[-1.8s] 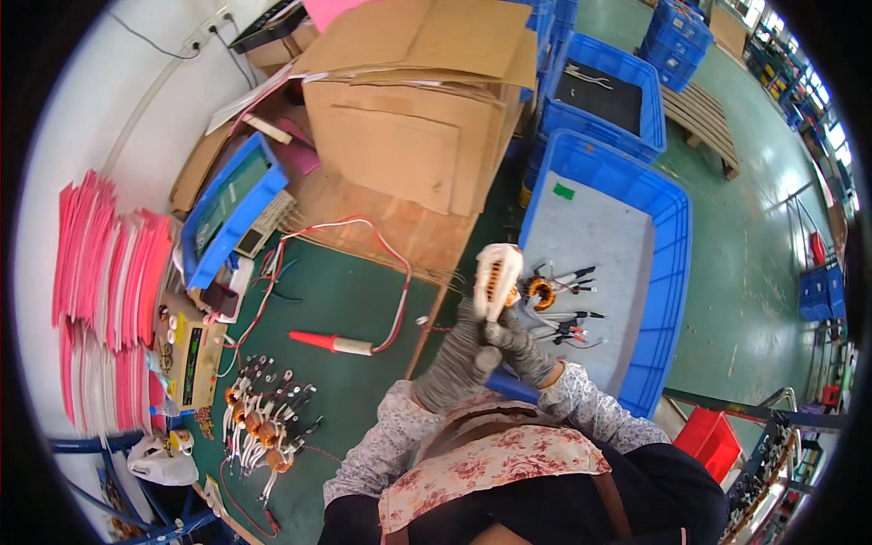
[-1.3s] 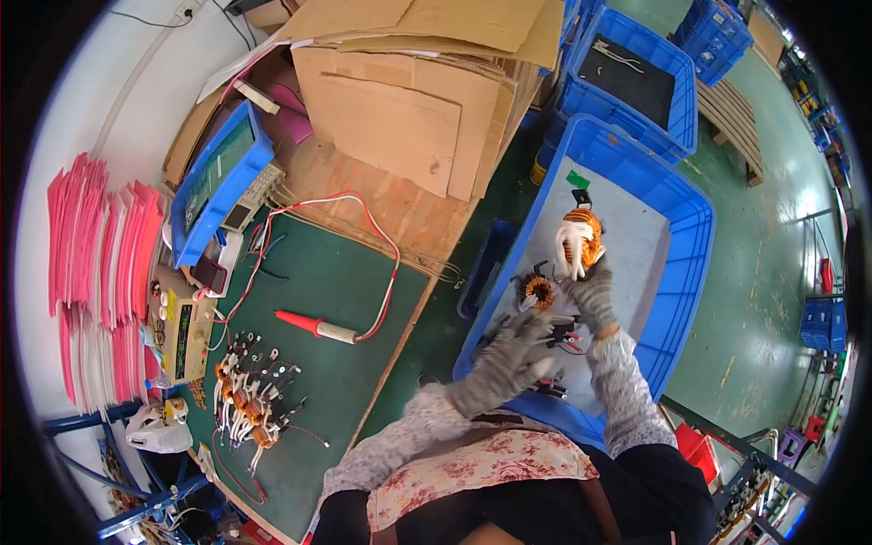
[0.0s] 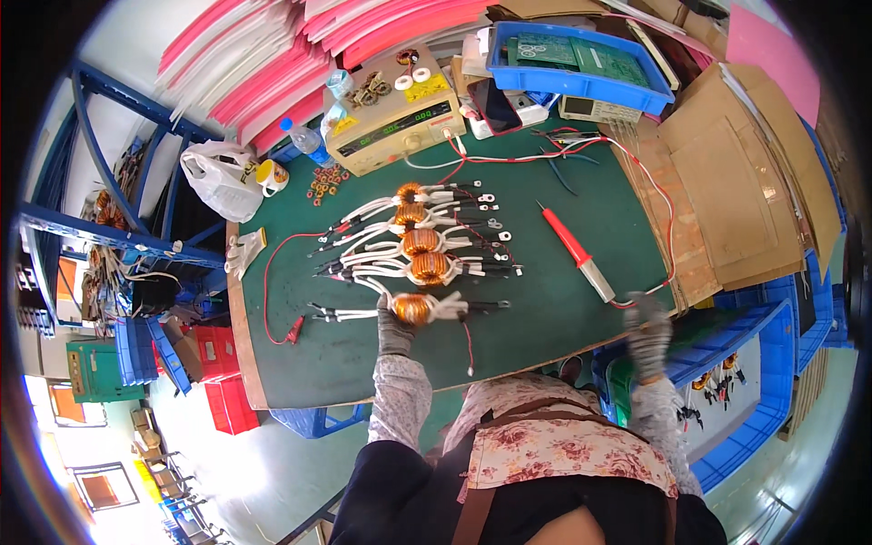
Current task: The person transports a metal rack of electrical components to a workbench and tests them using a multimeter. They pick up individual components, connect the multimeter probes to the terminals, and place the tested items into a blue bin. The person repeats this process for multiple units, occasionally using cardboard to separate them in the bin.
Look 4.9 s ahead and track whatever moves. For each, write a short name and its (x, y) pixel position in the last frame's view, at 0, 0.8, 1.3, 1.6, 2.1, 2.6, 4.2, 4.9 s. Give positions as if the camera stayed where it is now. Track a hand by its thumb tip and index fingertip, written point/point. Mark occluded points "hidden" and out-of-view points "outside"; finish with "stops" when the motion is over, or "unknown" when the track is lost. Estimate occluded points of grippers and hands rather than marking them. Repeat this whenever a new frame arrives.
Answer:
copper toroidal coil with white leads: (411, 309) (551, 302) (727, 312) (775, 336) (784, 342) (758, 339) stops
copper toroidal coil with white leads: (431, 268) (431, 268) (431, 268) (431, 268) (431, 268) (431, 268) (519, 298) (749, 374)
left hand: (380, 295)/(403, 290) (529, 295)/(532, 285) (684, 292)/(677, 300) (771, 356)/(760, 342) (740, 371)/(740, 350) (674, 382)/(669, 370) (420, 282)/(435, 252) (739, 365)/(745, 355)
right hand: (629, 309)/(632, 297) (567, 353)/(578, 338) (725, 359)/(729, 347) (752, 356)/(752, 338) (771, 356)/(785, 354) (759, 347)/(769, 337) (603, 288)/(598, 279) (759, 369)/(771, 358)

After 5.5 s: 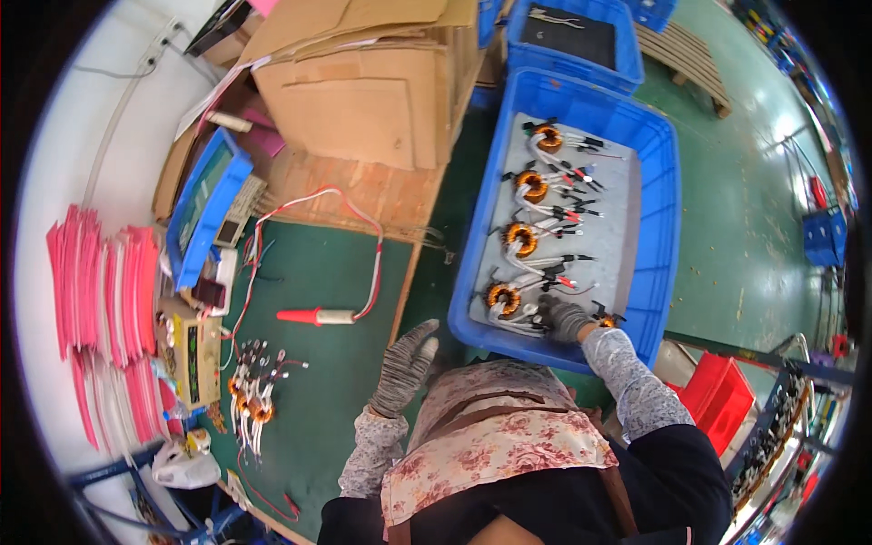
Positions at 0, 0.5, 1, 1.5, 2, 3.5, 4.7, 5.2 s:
copper toroidal coil with white leads: (260, 409) (260, 409) (272, 421) (278, 421) (345, 336) hidden (610, 275) (610, 275)
copper toroidal coil with white leads: (245, 401) (245, 401) (245, 401) (245, 401) (245, 401) (252, 416) (260, 354) (520, 251)
left hand: (436, 347)/(434, 328) (289, 420)/(299, 411) (261, 431)/(268, 414) (239, 446)/(240, 406) (306, 354)/(301, 331) (251, 429)/(262, 413) (258, 365)/(243, 336) (507, 287)/(503, 233)
right hand: (548, 331)/(540, 304) (540, 335)/(548, 299) (357, 371)/(353, 354) (296, 418)/(287, 387) (386, 336)/(387, 302) (484, 266)/(491, 233) (295, 323)/(299, 303) (504, 191)/(516, 168)

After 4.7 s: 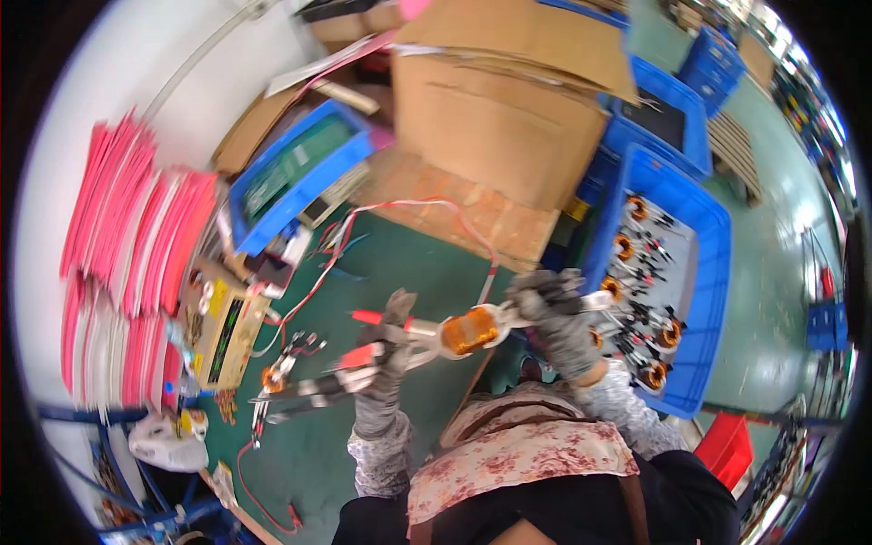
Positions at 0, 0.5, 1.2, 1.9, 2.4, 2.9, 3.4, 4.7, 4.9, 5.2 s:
copper toroidal coil with white leads: (470, 331) (650, 298) (669, 321) hidden hidden hidden (665, 325) stops
copper toroidal coil with white leads: (274, 379) (274, 379) (274, 379) (279, 395) (285, 394) (309, 418) (342, 394) (583, 256) (606, 234) (655, 213)
left hand: (417, 349)/(400, 312) (657, 309)/(658, 268) (531, 341)/(525, 321) (271, 411)/(288, 408) (263, 399)/(279, 405) (286, 434)/(292, 416) (287, 403)/(311, 386) (468, 236)/(484, 209) (494, 215)/(488, 194) (583, 201)/(575, 189)
right hand: (520, 304)/(515, 286) (662, 238)/(666, 224) (628, 281)/(639, 254) (636, 310)/(653, 289) (638, 312)/(651, 293) (618, 288)/(632, 260) (439, 361)/(424, 356) (670, 267)/(652, 256) (666, 245)/(657, 238) (683, 225)/(696, 205)

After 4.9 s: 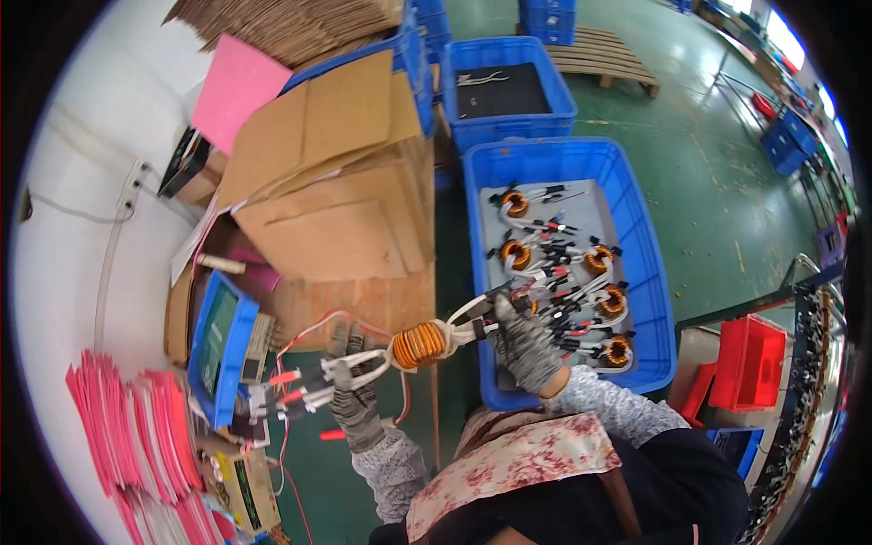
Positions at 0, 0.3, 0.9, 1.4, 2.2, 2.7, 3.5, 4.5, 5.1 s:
copper toroidal coil with white leads: (420, 343) (480, 268) (508, 244) (520, 239) (590, 203) stops
creased brown cardboard sheet: (307, 125) (307, 125) (307, 125) (307, 125) (307, 125) (307, 125) (310, 175) (510, 248) (567, 276)
left hand: (322, 378)/(318, 353) (400, 307)/(396, 292) (437, 304)/(428, 291) (440, 289)/(430, 273) (487, 330)/(483, 316) (474, 335)/(473, 319) (291, 286)/(309, 262) (455, 291)/(456, 269) (495, 269)/(507, 266)
right hand: (501, 307)/(493, 300) (505, 281)/(519, 238) (468, 337)/(456, 310) (464, 307)/(463, 237) (550, 220)/(546, 195) (486, 169)/(486, 142) (381, 260)/(361, 255) (575, 338)/(572, 325) (654, 345)/(640, 338)

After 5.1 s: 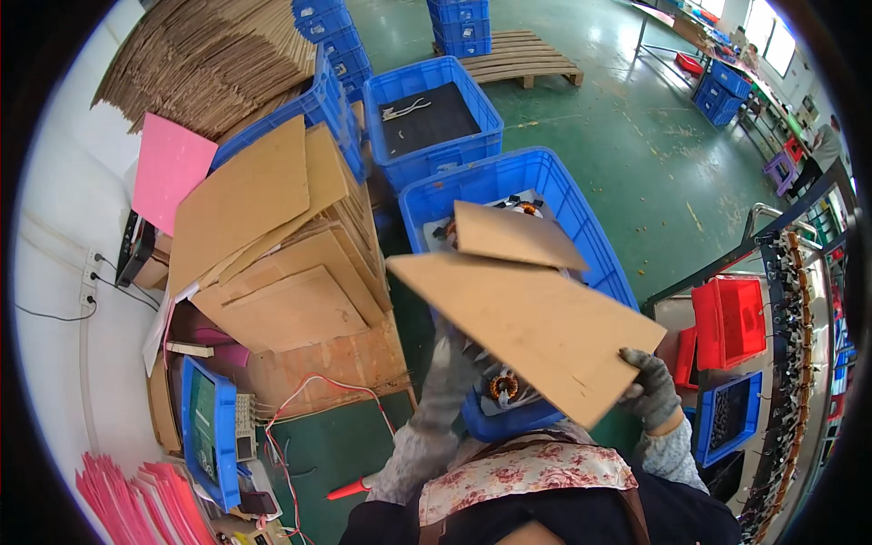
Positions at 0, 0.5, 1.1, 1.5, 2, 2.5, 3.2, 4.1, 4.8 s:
creased brown cardboard sheet: (525, 311) (531, 254) (443, 301) (459, 311) (526, 292) (520, 281) (616, 299) hidden hidden
left hand: (451, 324)/(462, 312) (469, 290)/(449, 261) (405, 382)/(375, 354) (422, 391)/(416, 371) (495, 352)/(472, 323) (506, 354)/(475, 330) (628, 328)/(609, 301) (763, 497)/(759, 497) (757, 494)/(750, 497)
right hand: (629, 355)/(613, 350) (583, 353)/(572, 334) (549, 277)/(557, 270) (553, 226)/(554, 223) (569, 277)/(574, 253) (572, 377)/(547, 333) (689, 415)/(701, 399) (754, 522)/(761, 507) unknown

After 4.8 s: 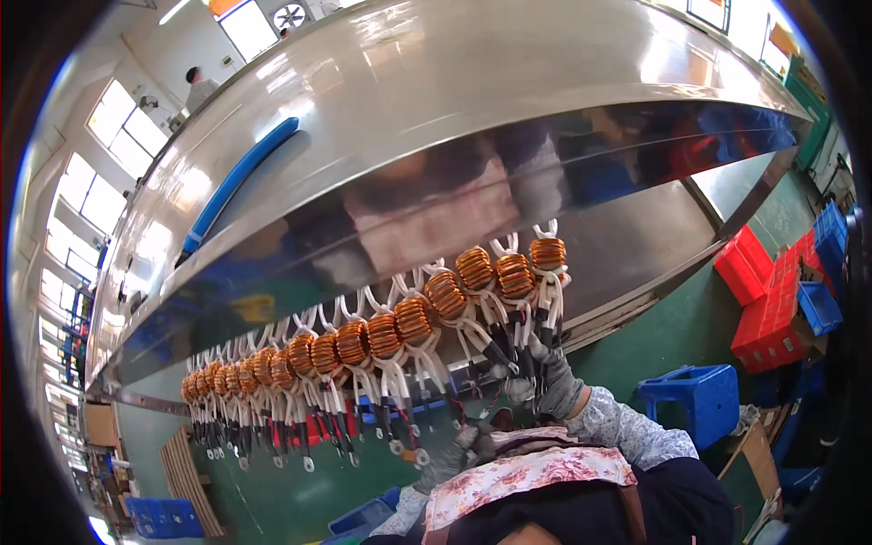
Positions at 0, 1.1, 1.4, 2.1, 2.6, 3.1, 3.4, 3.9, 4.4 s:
bunch of four copper coils with white leads: (496, 275) (640, 338) (657, 420) outside outside outside outside outside outside
left hand: (473, 432)/(482, 432) (599, 349)/(627, 341) (666, 414)/(680, 405) outside outside outside outside outside outside
right hand: (543, 338)/(502, 347) (702, 418)/(685, 389) (673, 507)/(664, 490) outside outside outside outside outside unknown

